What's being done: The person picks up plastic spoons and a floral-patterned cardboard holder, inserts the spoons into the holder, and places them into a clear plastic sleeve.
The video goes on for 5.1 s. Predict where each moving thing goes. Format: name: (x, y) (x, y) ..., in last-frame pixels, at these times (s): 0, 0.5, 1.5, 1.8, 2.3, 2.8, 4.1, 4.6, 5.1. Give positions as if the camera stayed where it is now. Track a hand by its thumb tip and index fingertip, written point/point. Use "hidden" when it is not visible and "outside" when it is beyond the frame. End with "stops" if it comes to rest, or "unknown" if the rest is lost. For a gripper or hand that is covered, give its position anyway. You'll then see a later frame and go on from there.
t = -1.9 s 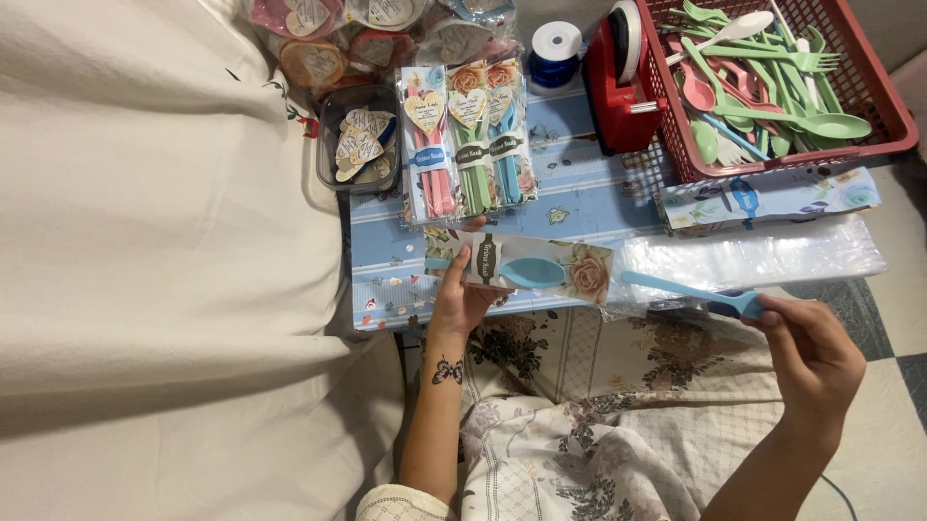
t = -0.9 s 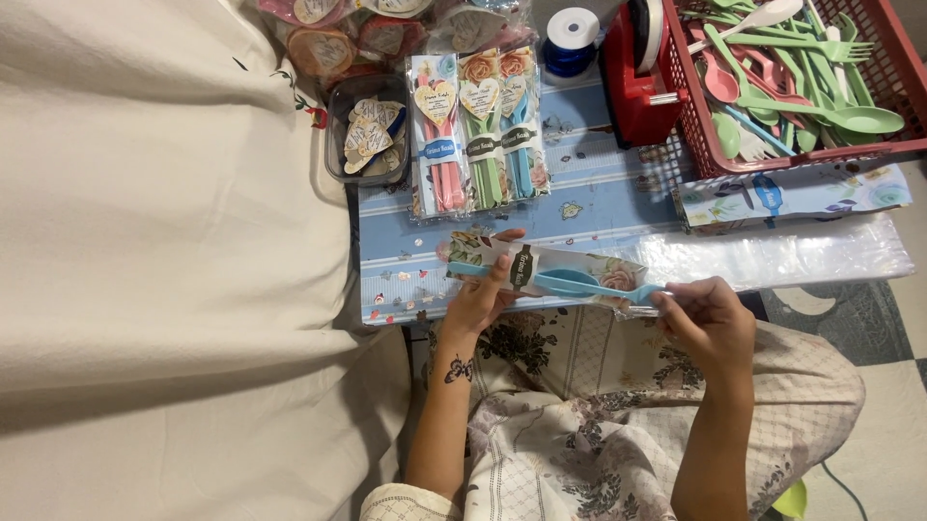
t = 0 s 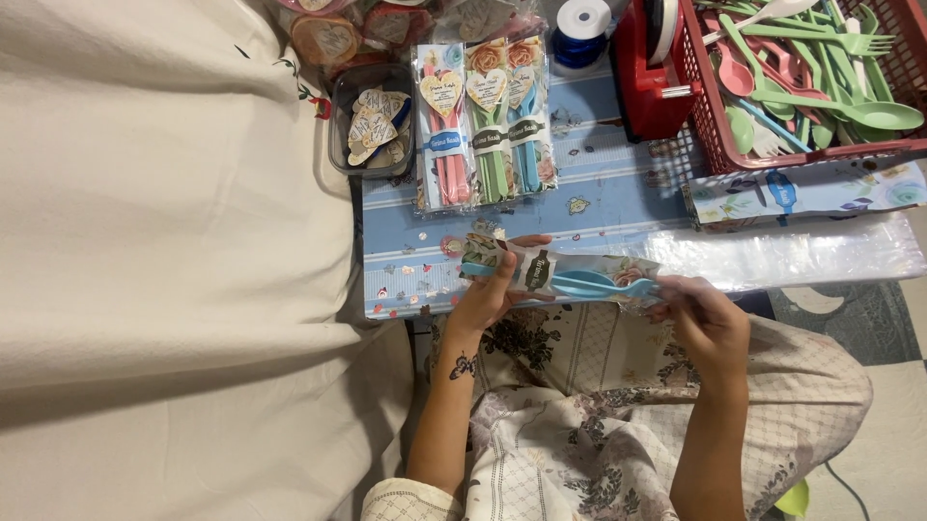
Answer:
clear sleeve with floral card holder and blue spoon: (559, 272) (556, 274) (550, 270) (554, 270) (556, 272) (556, 273) (522, 261) stops
blue plastic fork: (591, 285) (584, 287) (567, 284) (541, 276) (540, 279) (540, 277) (497, 262) stops
left hand: (504, 254)/(540, 237) (519, 266)/(543, 241) (501, 254)/(524, 229) (507, 252)/(529, 227) (505, 254)/(535, 237) (508, 249)/(541, 243) (455, 232)/(475, 210) (451, 225)/(475, 205) (457, 224)/(478, 204)
right hand: (666, 295)/(660, 282) (662, 292)/(654, 282) (673, 318)/(644, 292) (645, 321)/(626, 292) (628, 328)/(613, 300) (621, 327)/(605, 301) (704, 381)/(678, 375) unknown

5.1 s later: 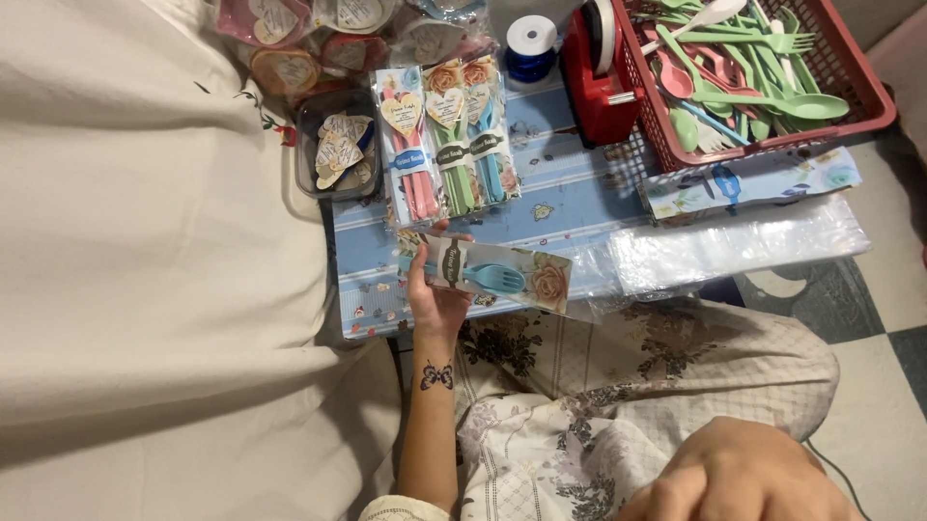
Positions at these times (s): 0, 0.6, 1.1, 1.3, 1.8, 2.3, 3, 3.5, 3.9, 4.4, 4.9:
left hand: (427, 243)/(446, 222) (434, 244)/(456, 226) (435, 243)/(457, 225) (436, 241)/(459, 225) (442, 237)/(465, 221) (438, 234)/(463, 221) (437, 234)/(463, 223) (437, 238)/(462, 227) stops
right hand: outside (777, 123)/(755, 117) (770, 113)/(779, 125) (756, 120)/(768, 125) (776, 79)/(793, 72) (803, 59)/(786, 61) (783, 78)/(794, 51) (787, 97)/(787, 69) (812, 84)/(803, 59) (789, 110)/(810, 81) (804, 104)/(803, 79)

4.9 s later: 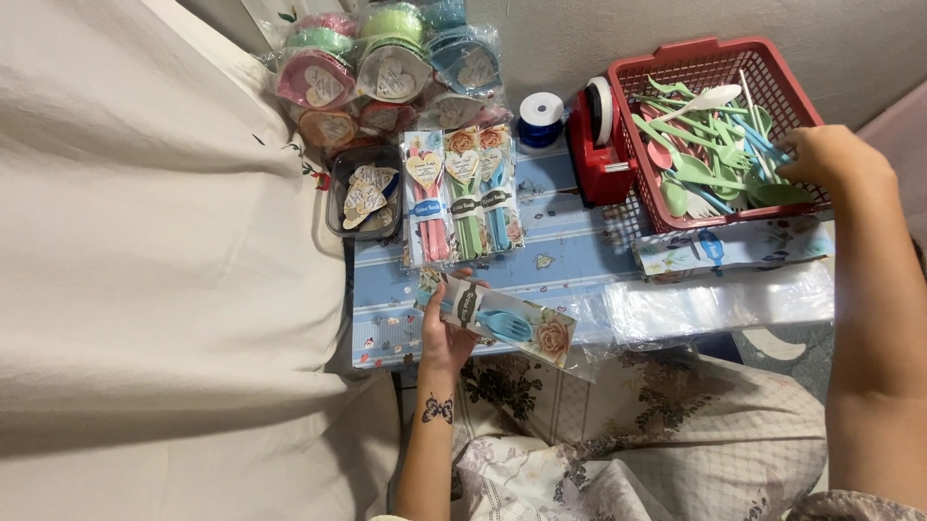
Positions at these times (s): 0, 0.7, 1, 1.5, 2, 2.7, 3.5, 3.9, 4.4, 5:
pair of blue chopsticks: (762, 145) (732, 114) (694, 128) (727, 109) (665, 227) (599, 239) (661, 257) (698, 348) (663, 345) (640, 345)
left hand: (443, 284)/(468, 274) (450, 280)/(473, 271) (449, 281)/(473, 271) (449, 281)/(473, 271) (446, 277)/(471, 267) (446, 278)/(472, 271) (440, 278)/(464, 266) (431, 282)/(451, 265) (431, 284)/(449, 268) (439, 286)/(458, 269)
right hand: (784, 172)/(783, 151) (769, 94)/(770, 80) (713, 106)/(710, 92) (762, 96)/(767, 80) (706, 228)/(699, 210) (627, 214)/(608, 200) (757, 276)/(761, 255) (772, 385)/(778, 377) (731, 380)/(737, 374) (707, 379)/(712, 374)

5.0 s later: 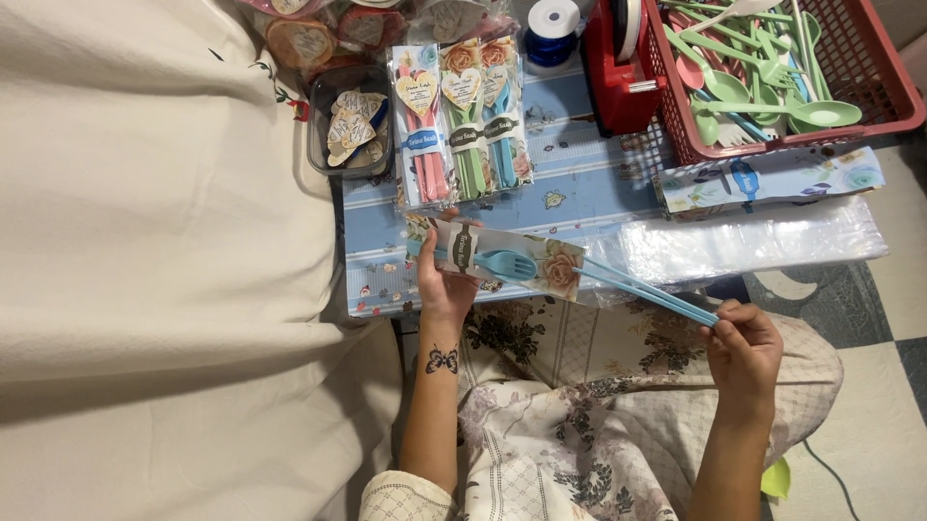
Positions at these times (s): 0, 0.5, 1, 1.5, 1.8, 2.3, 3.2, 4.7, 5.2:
clear sleeve with floral card holder and blue spoon: (501, 258) (501, 254) (514, 267) (520, 269) (518, 271) (519, 273) (517, 277) (520, 284) (521, 285)
blue plastic fork: (482, 259) (482, 258) (498, 269) (504, 271) (505, 273) (505, 275) (508, 281) (510, 290) (510, 291)
pair of blue chopsticks: (649, 291) (603, 282) (583, 283) (586, 282) (580, 285) (580, 284) (577, 285) (557, 293) (549, 292)
left hand: (434, 230)/(454, 211) (431, 231)/(453, 214) (451, 235)/(479, 221) (460, 234)/(488, 222) (468, 241)/(494, 230) (466, 242)/(497, 233) (470, 243)/(503, 237) (470, 247)/(502, 239) (469, 249)/(497, 244)
right hand: (719, 325)/(725, 320) (675, 314)/(679, 310) (657, 318)/(664, 314) (656, 314)/(673, 317) (647, 325)/(651, 305) (651, 323)/(656, 313) (648, 319)/(652, 301) (627, 317)/(638, 295) (618, 333)/(620, 308)

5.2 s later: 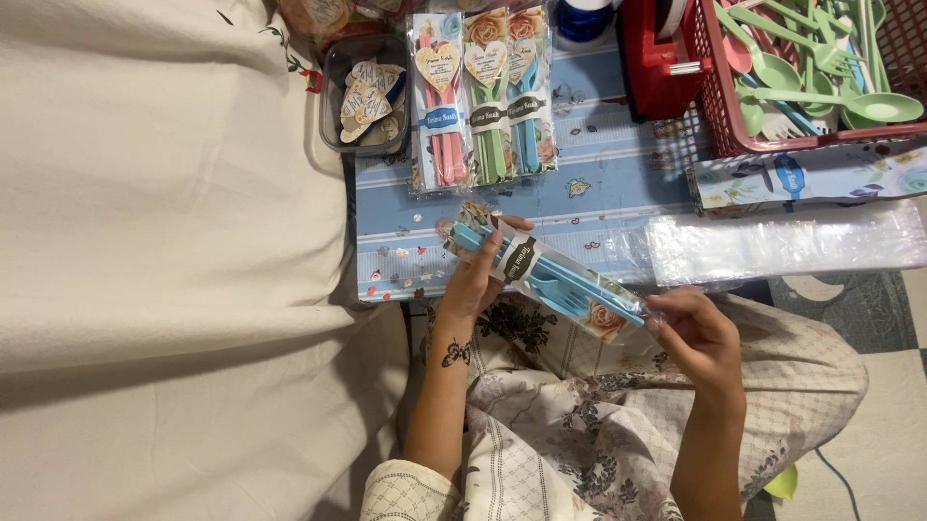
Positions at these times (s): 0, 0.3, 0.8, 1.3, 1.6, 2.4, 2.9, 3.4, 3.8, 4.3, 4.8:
clear sleeve with floral card holder and blue spoon: (545, 272) (546, 271) (545, 272) (546, 272) (546, 273) (547, 271) (550, 271) (543, 269) (570, 277) (546, 253) (484, 265)
blue plastic fork: (533, 278) (534, 277) (535, 279) (536, 278) (539, 278) (537, 278) (540, 277) (531, 272) (558, 281) (535, 263) (474, 276)
pair of blue chopsticks: (575, 281) (572, 275) (561, 269) (561, 266) (554, 267) (552, 260) (554, 260) (544, 258) (566, 263) (536, 244) (469, 256)
left hand: (493, 232)/(522, 228) (495, 230)/(521, 224) (505, 236)/(530, 228) (501, 231)/(531, 227) (509, 234)/(535, 229) (512, 236)/(536, 233) (523, 239)/(541, 232) (510, 230)/(536, 223) (494, 240)/(514, 219) (465, 246)/(489, 230) (473, 287)/(476, 246)
right hand: (646, 328)/(651, 303) (636, 313)/(641, 297) (627, 315)/(633, 295) (634, 309)/(639, 298) (624, 306)/(634, 295) (597, 323)/(619, 287) (593, 314)/(613, 284) (624, 317)/(627, 301) (691, 306)/(690, 299) (733, 311)/(719, 268) (593, 285)/(587, 265)

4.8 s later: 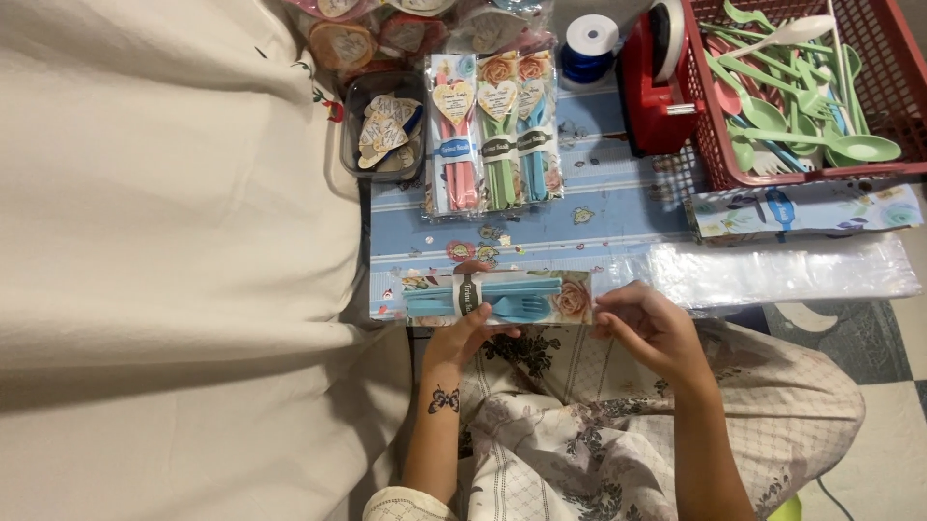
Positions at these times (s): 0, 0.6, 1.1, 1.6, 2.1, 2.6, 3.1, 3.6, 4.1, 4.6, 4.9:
clear sleeve with floral card holder and blue spoon: (500, 297) (449, 325) (433, 313) (473, 288) (559, 278) (557, 277) (560, 283) (567, 288) stops
blue plastic fork: (490, 307) (440, 335) (423, 325) (467, 296) (552, 285) (547, 283) (554, 290) (561, 295) stops
pair of blue chopsticks: (485, 288) (437, 314) (419, 304) (461, 281) (548, 268) (545, 266) (551, 273) (560, 277) stops
heart-shaped paper tag: hidden hidden (401, 123) (649, 252) (679, 297) (699, 290) (659, 293) (666, 296) (650, 298) (649, 298) (635, 295)
left hand: (489, 318)/(491, 279) (438, 330)/(436, 296) (422, 318)/(421, 284) (468, 285)/(460, 260) (568, 278)/(559, 257) (554, 271)/(556, 255) (565, 284)/(557, 260) (572, 291)/(563, 271) (574, 288)/(563, 261) (583, 297)/(572, 267) (582, 299)/(570, 266)
right hand: (607, 319)/(602, 300) (415, 131)/(404, 125) (410, 132)/(413, 123) (663, 245)/(664, 216) (701, 299)/(716, 275) (721, 294)/(736, 271) (690, 304)/(701, 256) (679, 308)/(710, 256) (678, 307)/(697, 250) (674, 296)/(684, 252) (662, 296)/(679, 264)

